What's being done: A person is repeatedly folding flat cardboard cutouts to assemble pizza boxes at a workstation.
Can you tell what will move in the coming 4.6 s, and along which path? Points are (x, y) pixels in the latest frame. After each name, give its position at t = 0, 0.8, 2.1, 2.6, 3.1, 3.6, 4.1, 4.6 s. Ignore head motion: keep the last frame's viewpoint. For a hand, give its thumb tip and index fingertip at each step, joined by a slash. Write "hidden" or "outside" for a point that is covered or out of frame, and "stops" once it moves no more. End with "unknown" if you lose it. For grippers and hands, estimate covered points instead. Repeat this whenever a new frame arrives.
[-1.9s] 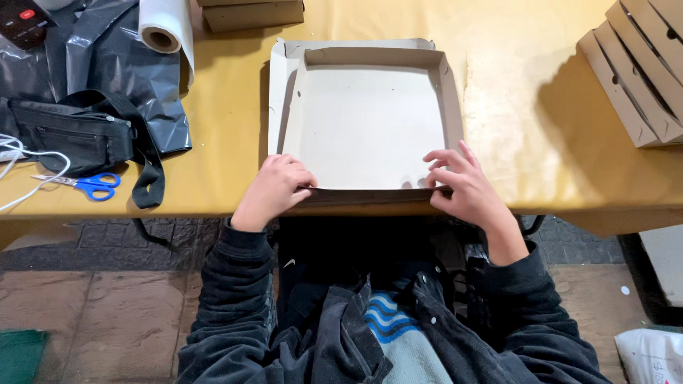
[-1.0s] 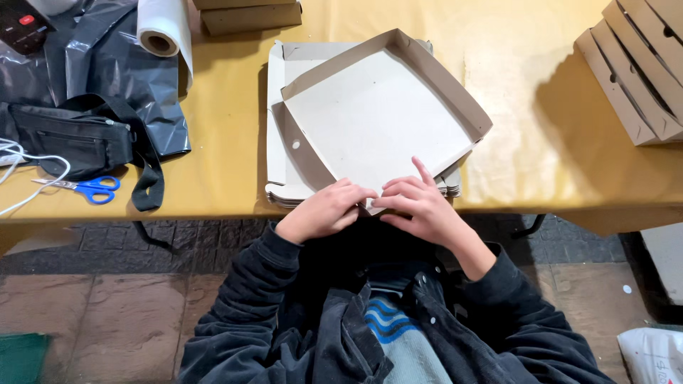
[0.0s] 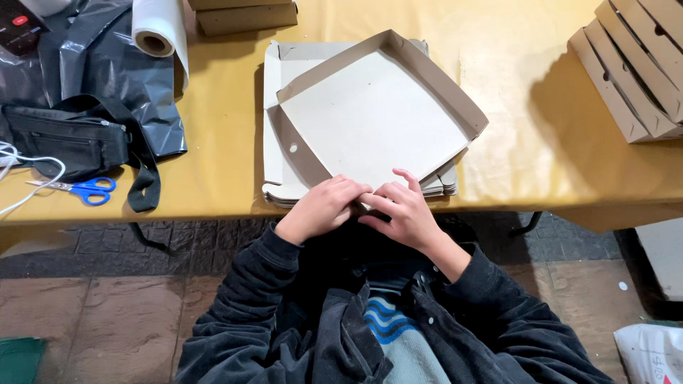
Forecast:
folded cardboard pizza box tray: (381, 119) (393, 118) (533, 111) (536, 106) stops
cardboard pizza box tray with holes: (288, 155) (288, 155) (288, 155) (288, 155) (288, 155) (358, 119) stops
left hand: (349, 206)/(368, 193) (323, 184)/(328, 173) (462, 179)/(464, 173) (472, 178)/(475, 155) (392, 194)/(392, 174) (348, 195)/(350, 181) (336, 178)/(350, 169) (353, 184)/(354, 177)
right hand: (358, 216)/(361, 199) (466, 187)/(464, 180) (607, 171)/(627, 150) (589, 166)/(617, 146) (526, 148)/(530, 125) (446, 170)/(439, 158) (461, 163)/(448, 153) (452, 178)/(443, 169)

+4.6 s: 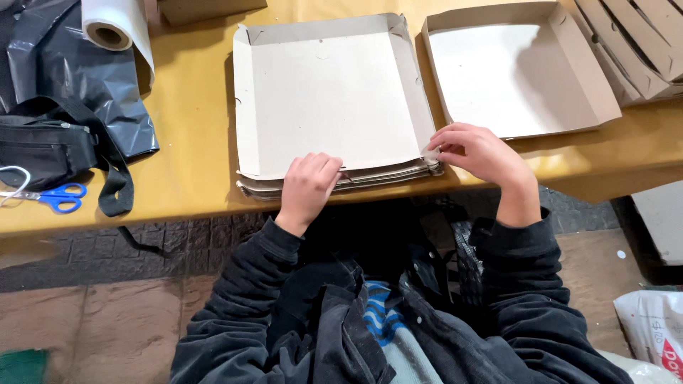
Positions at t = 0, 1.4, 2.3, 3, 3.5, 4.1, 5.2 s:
cardboard pizza box tray with holes: (331, 98) (329, 97) (325, 101) (321, 100) (321, 99) (325, 99) (308, 103)
left hand: (339, 171)/(339, 164) (336, 163)/(344, 164) (329, 172)/(350, 168) (335, 169)/(346, 171) (339, 171)/(349, 172) (253, 176)/(256, 175) (344, 193)/(348, 189)
right hand: (440, 158)/(431, 149) (439, 159)/(432, 153) (419, 145)/(414, 127) (411, 154)/(399, 138) (411, 150)/(399, 138) (419, 141)/(413, 134) (389, 157)/(376, 142)

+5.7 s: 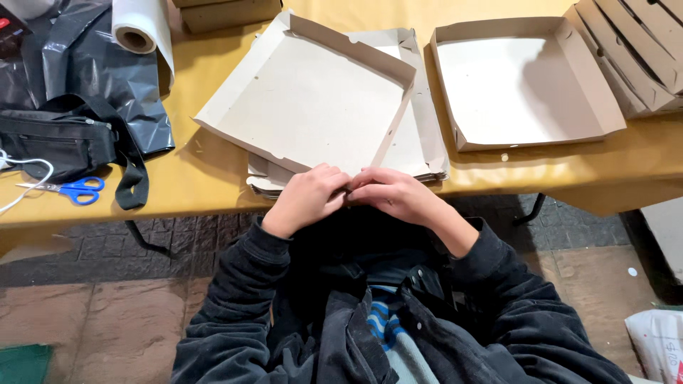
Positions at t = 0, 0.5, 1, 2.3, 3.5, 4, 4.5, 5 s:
cardboard pizza box tray with holes: (315, 105) (313, 102) (319, 101) (334, 116) (343, 114) (341, 111) (346, 107) (341, 111)
left hand: (345, 195)/(345, 186) (347, 197)/(345, 189) (335, 190)/(338, 181) (291, 207)/(307, 202) (340, 202)/(338, 195) (335, 211)/(331, 203) (345, 211)/(334, 196) (314, 194)/(314, 186)
right hand: (362, 198)/(351, 197) (352, 192)/(348, 191) (349, 193)/(353, 181) (436, 143)/(438, 135) (344, 215)/(342, 203) (335, 210)/(336, 198) (337, 200)/(338, 192) (332, 215)/(337, 197)

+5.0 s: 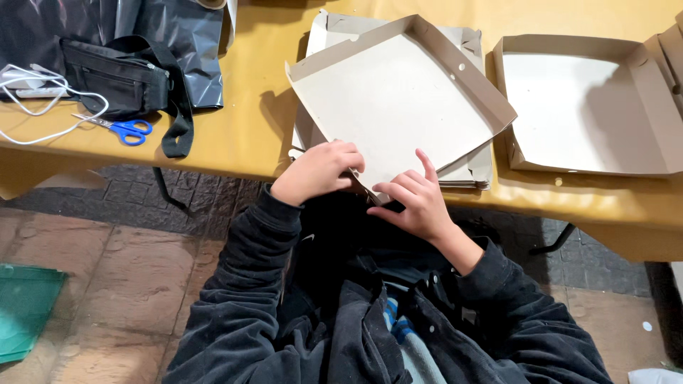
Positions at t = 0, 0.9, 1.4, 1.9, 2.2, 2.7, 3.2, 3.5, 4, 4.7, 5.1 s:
cardboard pizza box tray with holes: (397, 103) (391, 103) (395, 104) (399, 103) (401, 103) (403, 100) (390, 96) (389, 92) (460, 83) (599, 93) (599, 99)
left hand: (351, 181)/(353, 174) (302, 164)/(309, 162) (352, 198)/(359, 200) (371, 190)/(369, 189) (374, 197)/(372, 192) (379, 215)/(373, 189) (353, 178)/(347, 170) (334, 169)/(331, 162) (409, 180)/(400, 182) (526, 155)/(522, 154) (535, 154)/(536, 150)
right hand: (367, 206)/(376, 188) (462, 176)/(462, 168) (445, 165)/(439, 150) (389, 202)/(384, 191) (382, 206)/(378, 199) (374, 194)/(375, 187) (447, 142)/(460, 121) (487, 149)/(505, 119) (565, 149)/(568, 141) (679, 177)/outside (671, 175)/outside

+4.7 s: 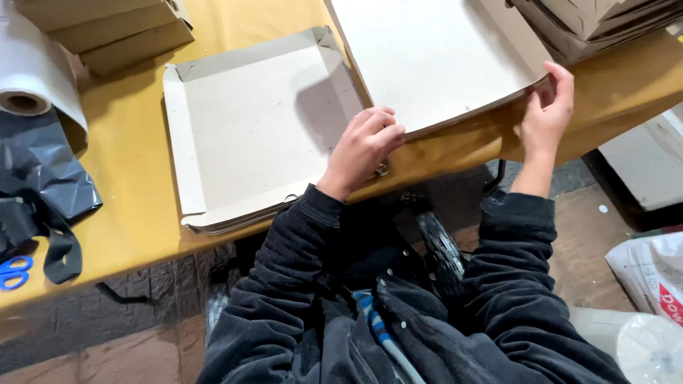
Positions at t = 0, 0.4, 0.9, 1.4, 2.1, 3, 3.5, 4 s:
cardboard pizza box tray with holes: (438, 53) (446, 55) (456, 52) (445, 60) stops
left hand: (402, 135)/(398, 135) (416, 126)/(414, 123) (417, 138)/(424, 114) (330, 181)/(333, 159) (257, 214)/(255, 189) (244, 184)/(244, 184) (253, 188)/(252, 187) (222, 208)/(223, 204)
right hand: (540, 96)/(545, 64) (537, 94)/(552, 63) (532, 89)/(566, 55) (474, 78)/(489, 51) (384, 160)/(374, 145) (380, 136)/(373, 132) (363, 152)/(356, 140) (368, 149)/(361, 141)

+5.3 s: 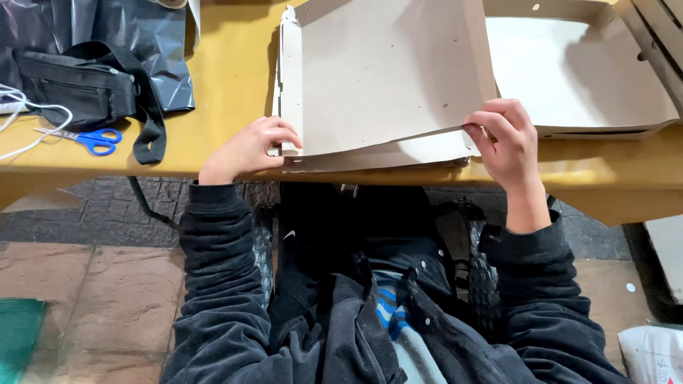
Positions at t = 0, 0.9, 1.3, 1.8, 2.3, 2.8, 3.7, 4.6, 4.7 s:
partly folded cardboard pizza box blank: (384, 73) (387, 75) (388, 73) (350, 88) (359, 89) stops
left hand: (283, 162)/(298, 152) (291, 167)/(298, 136) (289, 150)/(304, 144) (299, 176)/(307, 156) (370, 179)/(364, 171) (382, 178)/(374, 171) (381, 183)/(374, 169) (377, 187)/(374, 168) (374, 187)/(372, 168)
right hand: (467, 120)/(467, 118) (473, 118)/(469, 117) (484, 109)/(481, 112) (455, 116)/(456, 111) (434, 139)/(432, 110) (390, 189)/(383, 170) (396, 196)/(393, 188) stops

